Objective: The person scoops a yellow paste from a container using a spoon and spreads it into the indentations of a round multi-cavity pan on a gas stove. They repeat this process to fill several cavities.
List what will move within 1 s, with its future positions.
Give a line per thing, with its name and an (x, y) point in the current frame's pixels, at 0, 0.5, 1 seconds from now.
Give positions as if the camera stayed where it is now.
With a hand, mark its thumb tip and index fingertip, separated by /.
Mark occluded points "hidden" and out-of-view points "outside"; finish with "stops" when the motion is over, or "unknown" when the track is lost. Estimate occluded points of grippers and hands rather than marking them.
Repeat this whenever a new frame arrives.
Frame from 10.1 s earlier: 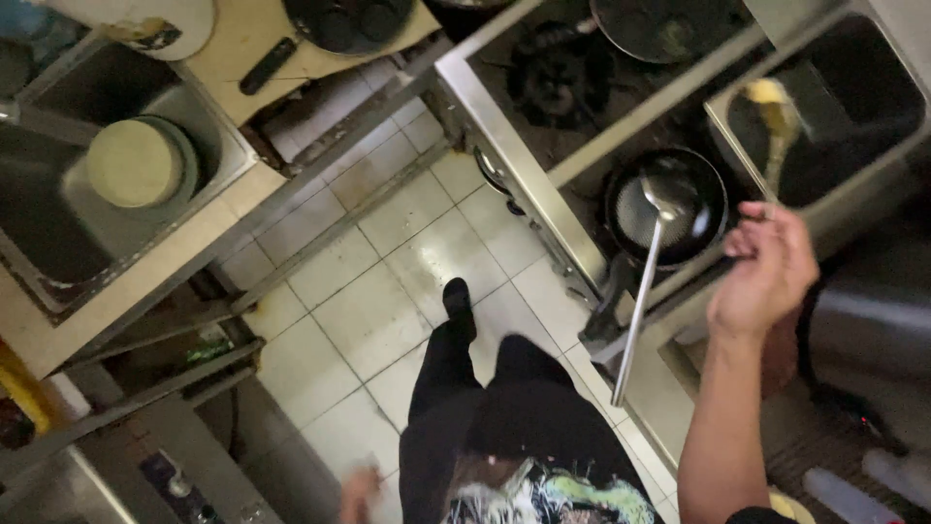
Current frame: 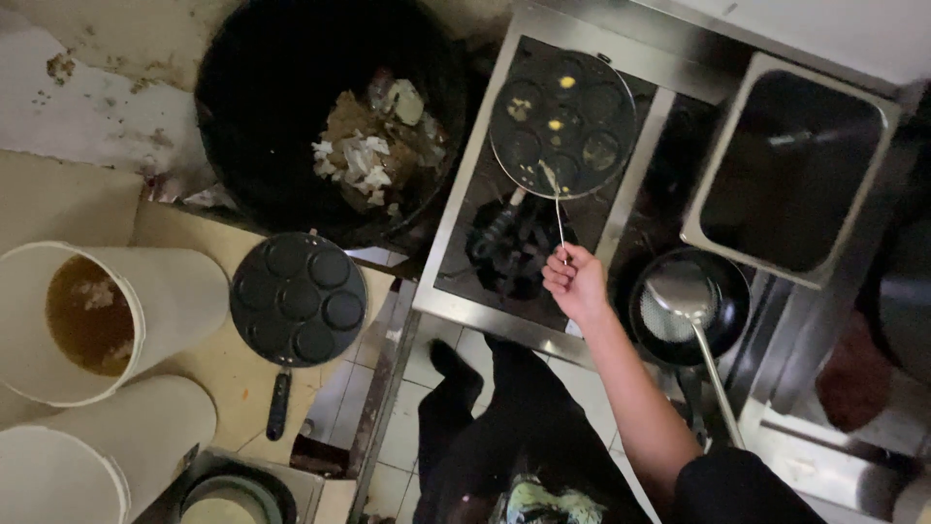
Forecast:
metal spoon: (559, 214) (687, 406) outside
right hand: (563, 244)/(564, 258) (679, 447)/(665, 474) outside

